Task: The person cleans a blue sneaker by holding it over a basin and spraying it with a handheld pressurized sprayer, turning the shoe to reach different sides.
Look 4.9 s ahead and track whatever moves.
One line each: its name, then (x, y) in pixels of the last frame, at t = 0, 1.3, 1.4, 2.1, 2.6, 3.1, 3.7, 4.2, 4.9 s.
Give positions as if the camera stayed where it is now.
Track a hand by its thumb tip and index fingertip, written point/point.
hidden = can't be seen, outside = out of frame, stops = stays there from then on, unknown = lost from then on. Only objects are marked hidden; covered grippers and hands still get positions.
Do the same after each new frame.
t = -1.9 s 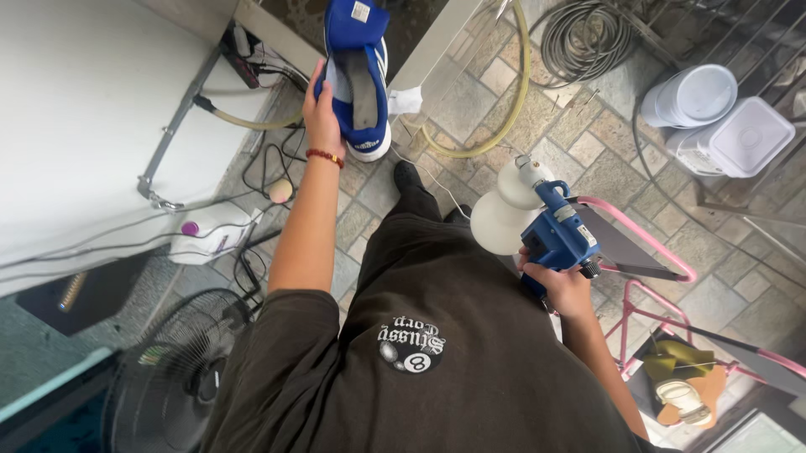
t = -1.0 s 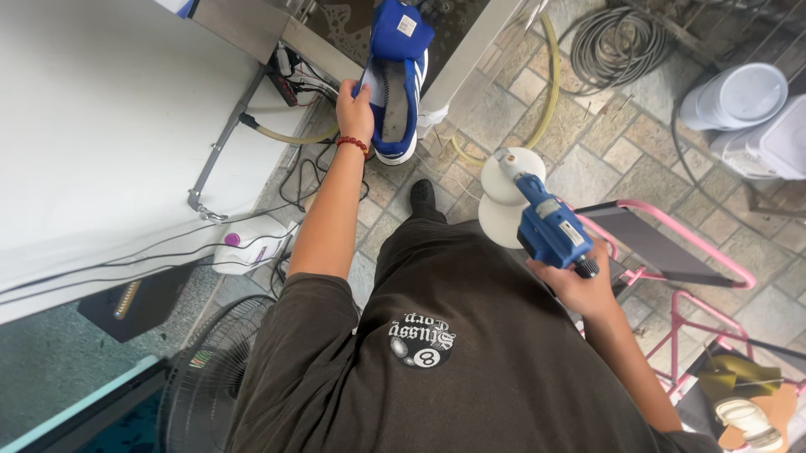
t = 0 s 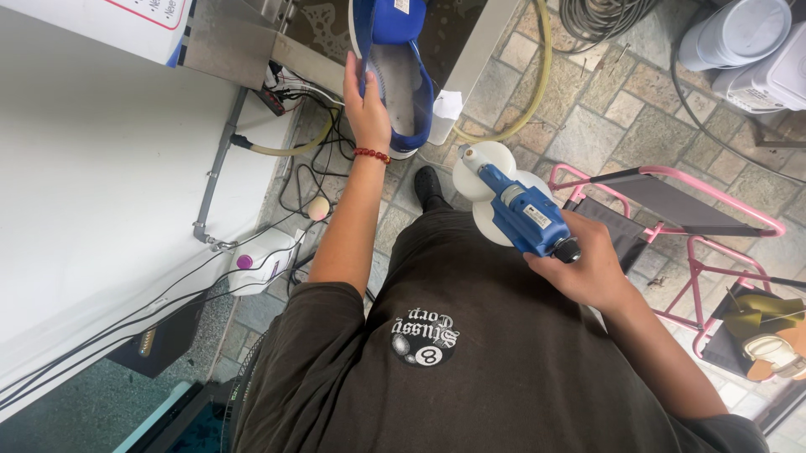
blue sneaker with white stripes: (397, 69) (386, 78) (381, 74) (366, 85) (388, 80) (378, 90) (372, 77) (361, 70) (360, 66)
blue spray gun with white bottle: (519, 209) (529, 218) (535, 222) (552, 213) (553, 212) (543, 188) (581, 162) (527, 200) (529, 191)
left hand: (368, 73)/(351, 53) (351, 79)/(351, 59) (346, 81)/(347, 62) (337, 104)/(328, 80) (358, 78)/(355, 87) (348, 95)/(346, 73) (340, 76)/(332, 90) (319, 66)/(320, 90) (323, 67)/(321, 86)
right hand: (531, 256)/(536, 227) (542, 270)/(545, 237) (545, 273)/(545, 243) (544, 263)/(551, 249) (546, 260)/(554, 248) (550, 237)/(554, 211) (577, 211)/(583, 187) (557, 246)/(559, 211) (560, 241)/(566, 204)

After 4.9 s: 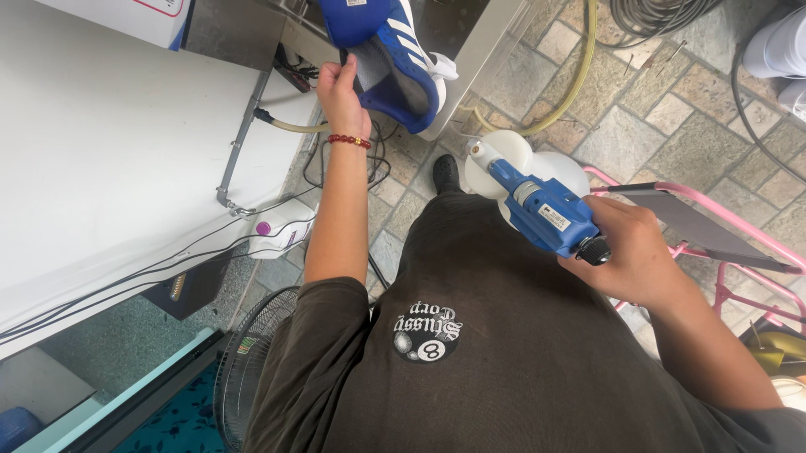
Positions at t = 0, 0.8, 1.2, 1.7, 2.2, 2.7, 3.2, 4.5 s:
blue sneaker with white stripes: (385, 60) (388, 55) (388, 54) (390, 56) (393, 59) (394, 63) (394, 67) (405, 67)
left hand: (349, 59)/(346, 77) (357, 71)/(354, 86) (356, 75)/(354, 85) (356, 76)/(357, 85) (356, 72)/(355, 87) (355, 72)/(355, 83) (355, 73)/(355, 85) (365, 68)/(366, 80)

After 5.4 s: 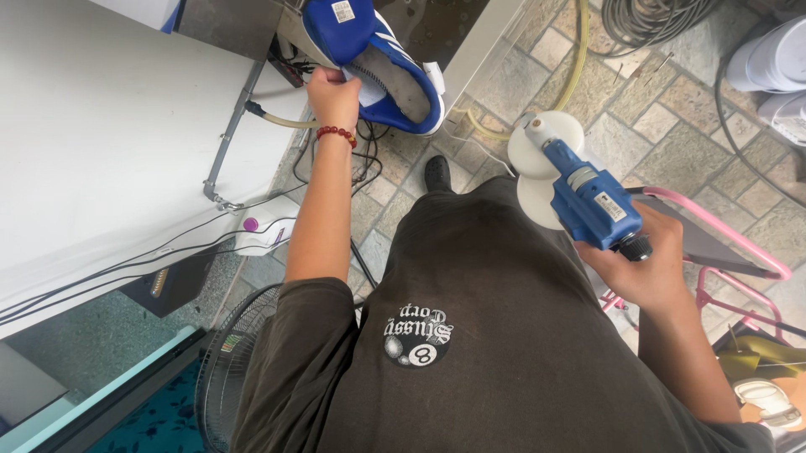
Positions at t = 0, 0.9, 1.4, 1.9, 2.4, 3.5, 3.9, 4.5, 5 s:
blue sneaker with white stripes: (375, 60) (376, 72) (380, 79) (382, 76) (378, 73) (379, 73) (390, 73) stops
blue spray gun with white bottle: (583, 194) (552, 211) (523, 206) (520, 196) (512, 193) (510, 187) (517, 183) (515, 182) (508, 181)
left hand: (357, 85)/(346, 81) (347, 92)/(340, 64) (352, 94)/(345, 63) (351, 89)/(344, 59) (349, 89)/(341, 60) (347, 86)/(345, 60) (358, 83)/(350, 56) (355, 84)/(348, 55) (354, 84)/(341, 46)
right hand: (582, 245)/(591, 222) (575, 264)/(577, 234) (550, 255)/(559, 217) (546, 248)/(552, 208) (540, 243)/(548, 214) (537, 242)/(539, 208) (536, 237)/(537, 202) (535, 235)/(536, 200) (530, 234)/(535, 203)

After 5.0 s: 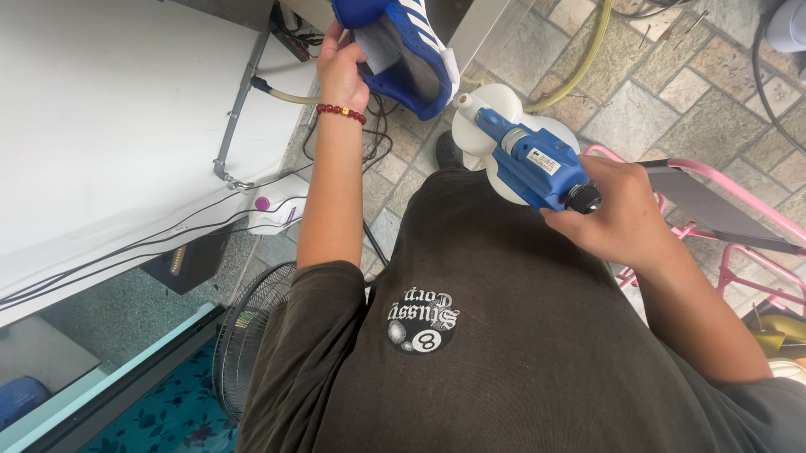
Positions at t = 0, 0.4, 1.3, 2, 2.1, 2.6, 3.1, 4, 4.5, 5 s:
blue sneaker with white stripes: (401, 48) (399, 42) (404, 23) (402, 31) (404, 35) (422, 53) (428, 52) (425, 60) (413, 59) (416, 54)
blue spray gun with white bottle: (529, 157) (534, 162) (590, 144) (659, 116) (648, 128) (639, 133) (645, 126) (647, 125) (592, 132) (539, 155)
left hand: (362, 54)/(347, 12) (362, 52)/(347, 9) (369, 30)/(357, 11) (377, 59)/(364, 36) (379, 59)/(363, 29) (390, 68)/(366, 35) (396, 68)/(370, 38) (389, 65)/(367, 39) (372, 60)/(355, 40) (362, 40)/(358, 30)
right hand: (551, 214)/(558, 181) (557, 219)/(574, 193) (612, 200)/(612, 161) (679, 169)/(682, 129) (677, 181)/(674, 138) (683, 177)/(673, 138) (688, 171)/(679, 132) (678, 173)/(672, 138) (617, 184)/(615, 151) (560, 209)/(562, 175)

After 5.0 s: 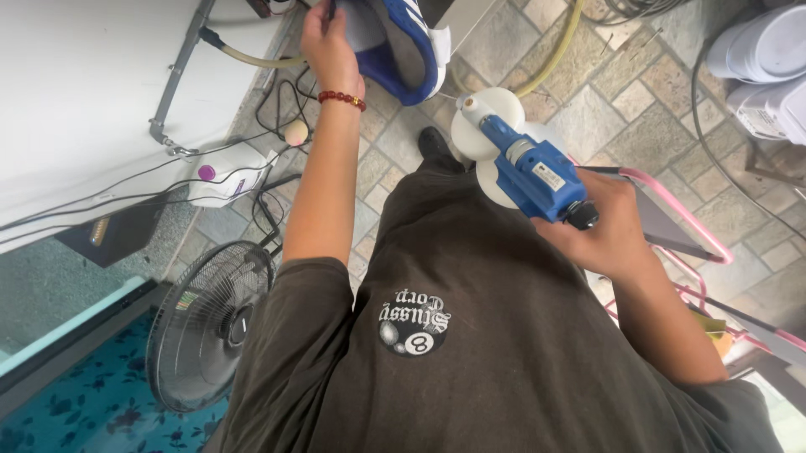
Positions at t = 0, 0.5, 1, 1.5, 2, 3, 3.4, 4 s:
blue sneaker with white stripes: (395, 43) (397, 39) (402, 38) (405, 38) (408, 33) (411, 29) (409, 27) (400, 22)
blue spray gun with white bottle: (526, 166) (539, 161) (585, 127) (595, 125) (587, 129) (572, 124) (581, 117) (590, 122)
left hand: (340, 19)/(335, 6) (350, 9)/outside (354, 12)/(349, 1) (358, 14)/(356, 1) (357, 12)/outside (360, 3)/(366, 8) (357, 4)/(361, 8) (353, 7)/(337, 5)
right hand: (542, 222)/(547, 188) (565, 213)/(570, 185) (622, 176)/(623, 144) (635, 171)/(635, 139) (628, 175)/(627, 139) (612, 178)/(616, 138) (617, 167)/(628, 137) (628, 171)/(637, 139)

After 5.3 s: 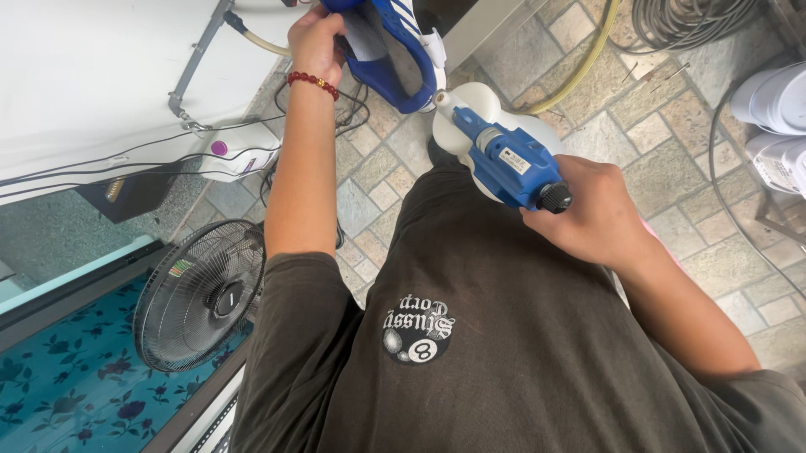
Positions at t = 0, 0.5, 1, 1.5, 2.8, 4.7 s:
blue spray gun with white bottle: (502, 154) (505, 144) (502, 147) (507, 148) (498, 146) (523, 176)
right hand: (530, 210)/(541, 177) (528, 204)/(541, 174) (527, 205)/(539, 173) (528, 205)/(539, 174) (525, 204)/(536, 169) (554, 229)/(571, 199)

